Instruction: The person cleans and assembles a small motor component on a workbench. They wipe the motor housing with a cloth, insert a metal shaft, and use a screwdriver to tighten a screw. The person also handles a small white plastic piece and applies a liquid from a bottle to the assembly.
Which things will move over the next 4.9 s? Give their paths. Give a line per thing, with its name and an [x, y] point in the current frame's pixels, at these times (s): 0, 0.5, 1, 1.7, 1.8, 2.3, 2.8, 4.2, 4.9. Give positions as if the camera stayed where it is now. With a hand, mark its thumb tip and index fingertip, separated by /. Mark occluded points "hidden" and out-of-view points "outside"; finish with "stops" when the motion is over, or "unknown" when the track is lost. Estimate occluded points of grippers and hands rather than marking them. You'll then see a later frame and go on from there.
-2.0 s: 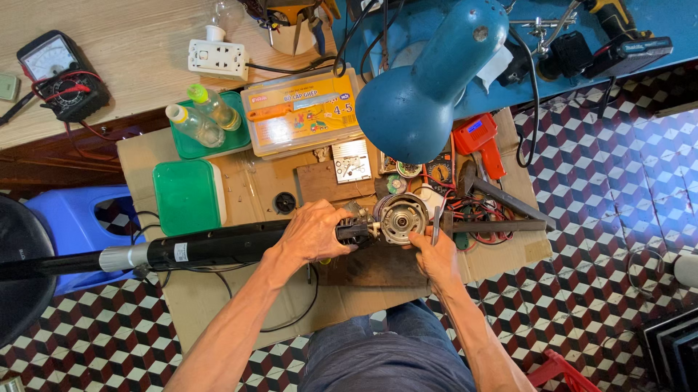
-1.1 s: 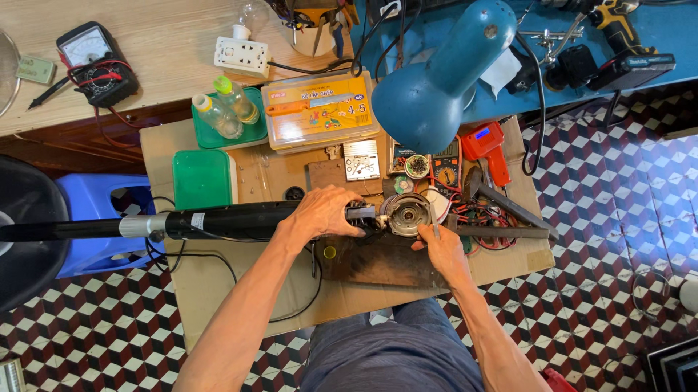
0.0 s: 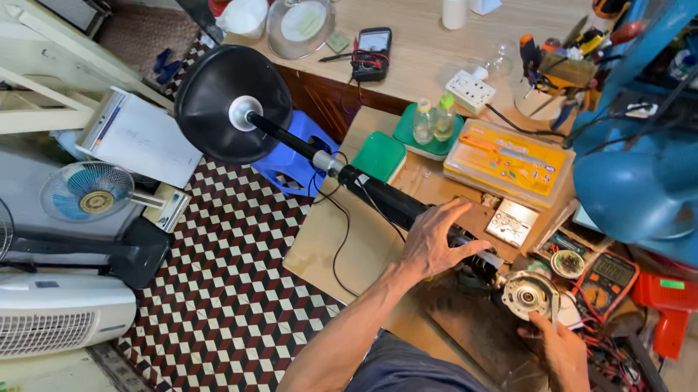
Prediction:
metal tweezers: [555, 310] [574, 311] [566, 320] [579, 313] [588, 315] [595, 329] [594, 329] [593, 332] [606, 307]
white tissue wipe: [569, 310] [569, 310] [566, 303] [567, 296] [576, 300] [576, 334] [571, 352] [556, 359] [573, 331]
left hand: [485, 250]/[466, 202] [416, 222]/[409, 211] [461, 261]/[458, 246] [436, 277]/[441, 266] [436, 277]/[443, 269] [506, 298]/[508, 283] [537, 321]/[538, 323] [532, 332]/[528, 326] [527, 318]/[524, 312]
right hand: [535, 316]/[530, 322] [551, 310]/[545, 315] [553, 321]/[551, 320] [554, 311]/[551, 310] [565, 315]/[560, 312] [569, 339]/[558, 336] [574, 339]/[553, 337] [559, 334]/[563, 304] [582, 301]/[571, 302]

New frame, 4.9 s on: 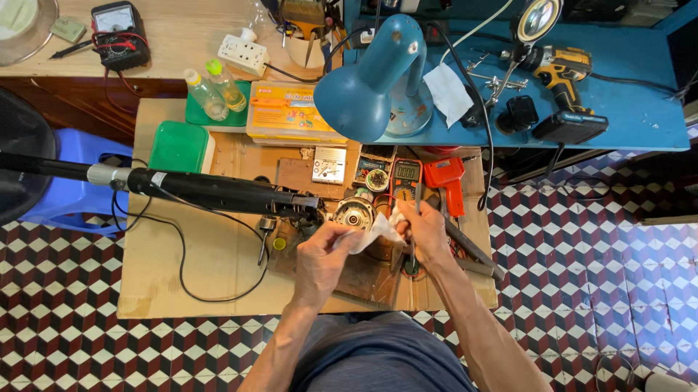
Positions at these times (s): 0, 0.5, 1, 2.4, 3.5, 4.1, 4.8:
metal tweezers: [418, 199] [401, 204] [410, 208] [345, 204] [366, 201] [342, 219] [376, 213]
white tissue wipe: [373, 231] [317, 237] [350, 242] hidden hidden hidden hidden
torn scrap of white tissue: hidden [384, 206] [391, 206] [389, 187] stops
left hand: [356, 237]/[354, 234] [285, 240]/[284, 236] [323, 242]/[323, 233] [352, 232]/[350, 238] [351, 231]/[349, 235] [345, 238]/[350, 234] [341, 228]/[348, 233]
right hand: [402, 203]/[397, 207] [390, 214]/[387, 210] [397, 219]/[394, 221] [344, 205]/[345, 200] [367, 205]/[372, 202] [342, 226]/[344, 224] [372, 213]/[376, 208]

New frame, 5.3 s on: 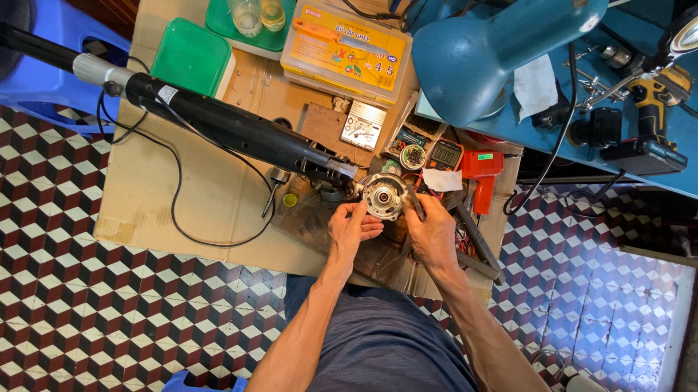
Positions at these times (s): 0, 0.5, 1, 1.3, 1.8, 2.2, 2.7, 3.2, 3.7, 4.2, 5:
metal tweezers: [414, 203] [389, 187] [386, 198] [378, 198] [373, 192] [381, 182] [387, 182] [401, 191] [426, 203] [450, 215] [439, 157]
white tissue wipe: hidden hidden hidden hidden hidden hidden hidden [406, 198] [411, 231] [384, 227] [313, 243]
left hand: [362, 202]/[363, 208] [362, 201]/[364, 207] [363, 201]/[366, 206] [364, 202]/[367, 206] [365, 203]/[367, 208] [366, 202]/[367, 208] [364, 202]/[365, 208] [362, 201]/[364, 206] [368, 222]/[371, 219] [380, 229]/[380, 218] [310, 244]/[308, 239]
right hand: [406, 205]/[409, 199] [394, 200]/[399, 200] [386, 205]/[392, 208] [381, 207]/[385, 204] [376, 196]/[375, 196] [384, 186]/[386, 181] [381, 187]/[385, 184] [403, 196]/[406, 191] [422, 234]/[414, 236] [436, 218]/[432, 216] [441, 160]/[445, 157]

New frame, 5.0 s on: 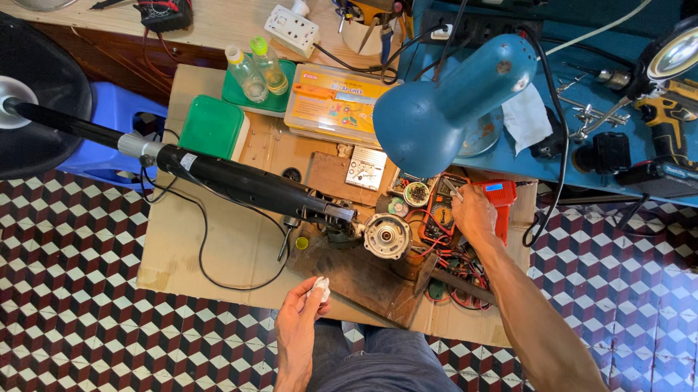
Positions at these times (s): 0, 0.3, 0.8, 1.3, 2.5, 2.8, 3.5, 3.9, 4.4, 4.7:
metal tweezers: [453, 191] [394, 195] [388, 208] [423, 204] [412, 280] [440, 260] [441, 259] [420, 274] [433, 281] [429, 271]
white tissue wipe: [322, 287] [316, 279] [308, 260] [345, 264] [390, 289] [373, 285] [373, 276] [392, 286] [403, 280] [412, 267]
left hand: [318, 290]/[319, 282] [309, 281]/[310, 275] [297, 266]/[304, 257] [329, 266]/[339, 254] [387, 299]/[386, 282] [371, 279]/[373, 272] [369, 281]/[370, 264] [390, 299]/[376, 262] [368, 304]/[359, 262] [365, 296]/[364, 265]
right hand: [454, 194]/[460, 190] [399, 204]/[399, 199] [392, 220]/[391, 212] [420, 218]/[416, 208] [394, 297]/[391, 294] [426, 274]/[418, 280] [430, 267]/[424, 279] [398, 284]/[399, 283] [410, 286]/[412, 281] [418, 273]/[419, 264]

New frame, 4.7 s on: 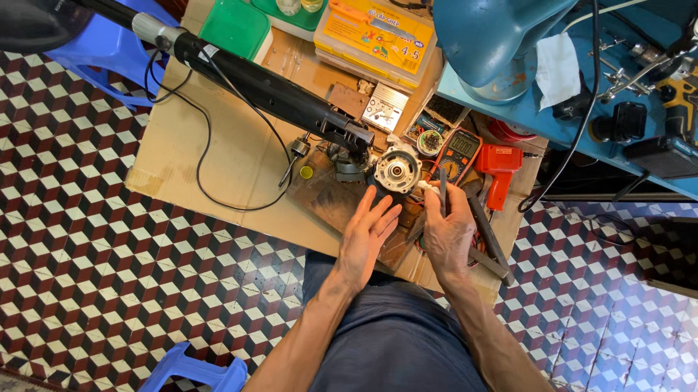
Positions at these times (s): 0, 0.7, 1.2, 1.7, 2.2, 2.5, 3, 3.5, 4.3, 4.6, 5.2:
metal tweezers: [443, 192] [438, 194] [419, 230] [374, 236] [422, 226] [451, 178] [471, 194] [428, 203] [417, 225] [418, 226] [417, 220]
white tissue wipe: [426, 186] [425, 188] [404, 220] [371, 226] [412, 215] [435, 177] hidden hidden hidden hidden hidden
motor rotor with metal shaft: [300, 148] [300, 148] [300, 148] [299, 154] [271, 142] [280, 136] [368, 115] [352, 135] [355, 159] stops
left hand: [375, 209]/[374, 189] [405, 224]/[421, 227] [293, 189]/[288, 181] [313, 168]/[300, 166] [277, 162]/[268, 155] [280, 160]/[276, 156] [348, 135]/[356, 143] [345, 149]/[353, 154] [352, 165]/[358, 173] [347, 168]/[355, 175] [339, 168]/[349, 177]
right hand: [431, 192]/[433, 186] [432, 192]/[436, 187] [408, 228]/[414, 220] [369, 238]/[376, 236] [408, 219]/[418, 217] [436, 180]/[440, 185] [452, 187]/[438, 194] [410, 198]/[393, 203] [404, 221]/[387, 226] [406, 221]/[392, 224] [403, 212]/[389, 215]

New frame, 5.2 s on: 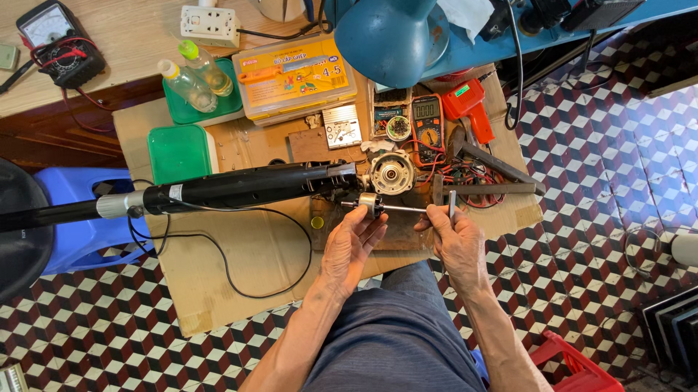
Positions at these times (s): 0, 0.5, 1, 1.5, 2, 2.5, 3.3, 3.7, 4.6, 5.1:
metal tweezers: [452, 207] [451, 208] [453, 202] [453, 200] [452, 207] [455, 208] [435, 162] [411, 151] [441, 134] hidden
white tissue wipe: hidden hidden hidden hidden hidden hidden hidden [399, 159] [422, 148] [380, 150]
motor rotor with metal shaft: [369, 205] [368, 209] [370, 222] [377, 234] [384, 236] [378, 229] [400, 207] stops
left hand: [359, 212]/[370, 211] [359, 216]/[368, 215] [368, 234]/[373, 217] [370, 237]/[375, 223] [378, 240]/[383, 234] [385, 241]/[373, 227] [391, 226]/[370, 212] [361, 267]/[347, 262] [414, 162]/[403, 152] [357, 215]/[348, 208]
right hand: [436, 209]/[425, 218] [434, 212]/[423, 222] [437, 207]/[427, 219] [438, 204]/[426, 213] [438, 209]/[427, 223] [442, 212]/[436, 216] [431, 169]/[433, 167] [408, 154]/[406, 154] [429, 143]/[429, 144] [395, 161]/[388, 146]

